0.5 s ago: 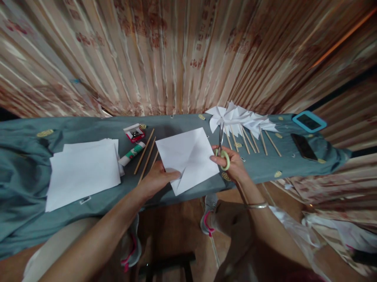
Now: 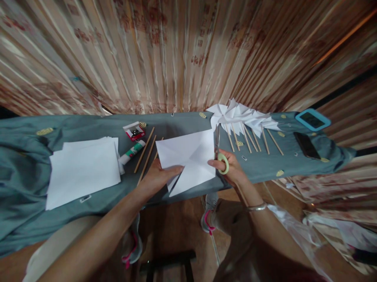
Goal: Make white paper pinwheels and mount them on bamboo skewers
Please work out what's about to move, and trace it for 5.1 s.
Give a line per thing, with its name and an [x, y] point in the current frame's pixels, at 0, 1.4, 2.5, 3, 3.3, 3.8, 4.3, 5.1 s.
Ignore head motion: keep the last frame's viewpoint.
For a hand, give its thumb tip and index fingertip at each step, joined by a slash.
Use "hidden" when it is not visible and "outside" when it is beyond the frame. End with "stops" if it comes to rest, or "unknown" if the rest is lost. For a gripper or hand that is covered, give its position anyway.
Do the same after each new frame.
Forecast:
creased white paper square: [188, 159] [177, 145] [160, 128] [160, 127] stops
scissors with light green handles: [219, 155] [206, 154] [184, 176] stops
right hand: [207, 165]/[207, 155] [194, 161]/[195, 155] [182, 189]/[175, 183] [182, 187]/[175, 182] [181, 187]/[175, 182] [181, 187]/[175, 181] [180, 186]/[175, 181] [177, 188]/[174, 181]

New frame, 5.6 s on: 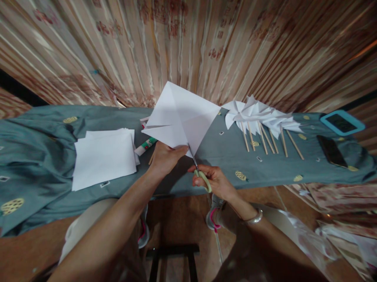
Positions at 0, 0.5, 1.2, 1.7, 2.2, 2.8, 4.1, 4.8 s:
creased white paper square: [181, 119] [183, 120] [186, 120] [183, 124] [185, 125] [185, 124] [182, 130] [185, 128]

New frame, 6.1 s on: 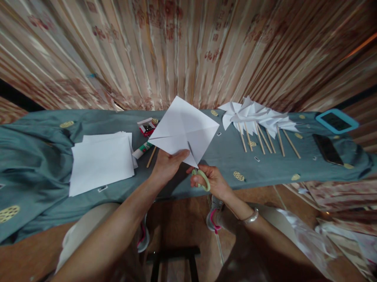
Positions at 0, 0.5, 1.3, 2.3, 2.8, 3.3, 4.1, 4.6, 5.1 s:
creased white paper square: [184, 132] [185, 132] [185, 133] [184, 134] [165, 124] [190, 149] [198, 135] [180, 134] [164, 123]
scissors with light green handles: [197, 168] [197, 167] [198, 166] [198, 167] [198, 175] [234, 146] [227, 142] [213, 140] [201, 157]
left hand: [189, 151]/[184, 147] [189, 152]/[186, 149] [190, 153]/[186, 151] [190, 153]/[187, 152] [175, 141]/[169, 135] [188, 169]/[186, 160] [187, 147]/[190, 139] [191, 146]/[186, 140] [176, 139]/[169, 131]
right hand: [190, 179]/[187, 175] [190, 179]/[188, 175] [190, 178]/[189, 176] [191, 178]/[187, 176] [202, 192]/[194, 188] [228, 150]/[222, 147] [214, 146]/[216, 142] [199, 143]/[203, 140] [198, 159]/[188, 160]

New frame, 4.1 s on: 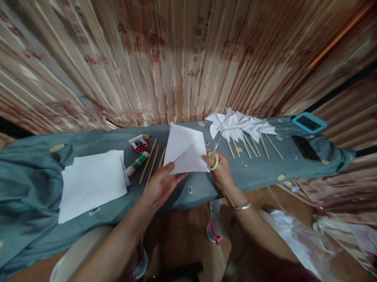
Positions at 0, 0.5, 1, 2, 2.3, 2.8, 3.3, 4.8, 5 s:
creased white paper square: [186, 150] [169, 150] [153, 141] [161, 143] [161, 143] [162, 143] [164, 142] [160, 141] [159, 141]
scissors with light green handles: [213, 153] [200, 152] [190, 170] [190, 181] [190, 181] [190, 182] [189, 182] [186, 179] [187, 180]
left hand: [175, 163]/[179, 153] [180, 161]/[176, 155] [166, 155]/[159, 147] [172, 156]/[164, 148] [172, 157]/[164, 148] [173, 159]/[165, 152] [174, 161]/[169, 158] stops
right hand: [202, 157]/[204, 153] [188, 157]/[192, 153] [187, 173]/[180, 173] [189, 189]/[180, 187] [189, 190]/[180, 188] [186, 193]/[180, 189] [183, 194]/[178, 187] stops

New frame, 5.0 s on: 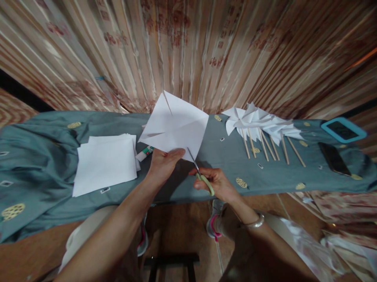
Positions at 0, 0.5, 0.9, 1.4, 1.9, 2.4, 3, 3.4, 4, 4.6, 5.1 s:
creased white paper square: [175, 128] [180, 130] [179, 131] [184, 131] [183, 131] [185, 134] [186, 134] [187, 135] [189, 136] [188, 137] [173, 126]
left hand: [186, 150]/[181, 147] [190, 153]/[184, 149] [189, 153]/[184, 148] [191, 155]/[186, 148] [191, 155]/[186, 147] [192, 158]/[189, 154] [192, 158]/[190, 156] [192, 159]/[190, 156] [193, 160]/[189, 156] [193, 159]/[189, 157] [184, 148]/[179, 146]
right hand: [192, 188]/[188, 178] [192, 188]/[188, 178] [191, 186]/[188, 178] [191, 185]/[189, 177] [191, 185]/[189, 177] [191, 185]/[192, 178] [192, 183]/[195, 181] [192, 183]/[197, 180] [192, 181]/[199, 182] [192, 180]/[199, 183] [195, 188]/[192, 180]

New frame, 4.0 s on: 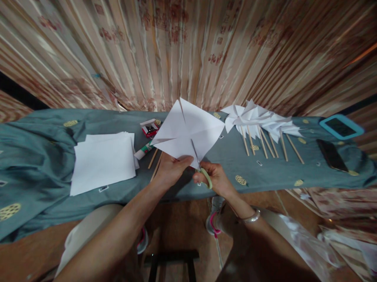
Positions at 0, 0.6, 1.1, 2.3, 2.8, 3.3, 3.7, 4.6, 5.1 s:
creased white paper square: [187, 133] [186, 135] [172, 123] [197, 145] [168, 131] [168, 129] [170, 129] stops
scissors with light green handles: [200, 166] [199, 166] [199, 172] [227, 142] [211, 150] [198, 170] stops
left hand: [192, 157]/[188, 153] [192, 157]/[188, 155] [183, 146]/[178, 144] [198, 157]/[196, 144] [179, 142]/[170, 133] [179, 140]/[170, 130] [182, 140]/[173, 130] stops
right hand: [191, 178]/[199, 179] [191, 178]/[199, 180] [194, 185]/[191, 178] [213, 145]/[214, 143] [206, 153]/[198, 155] [197, 181]/[188, 178] [196, 179]/[189, 176] [195, 179]/[188, 177] [193, 182]/[188, 178]

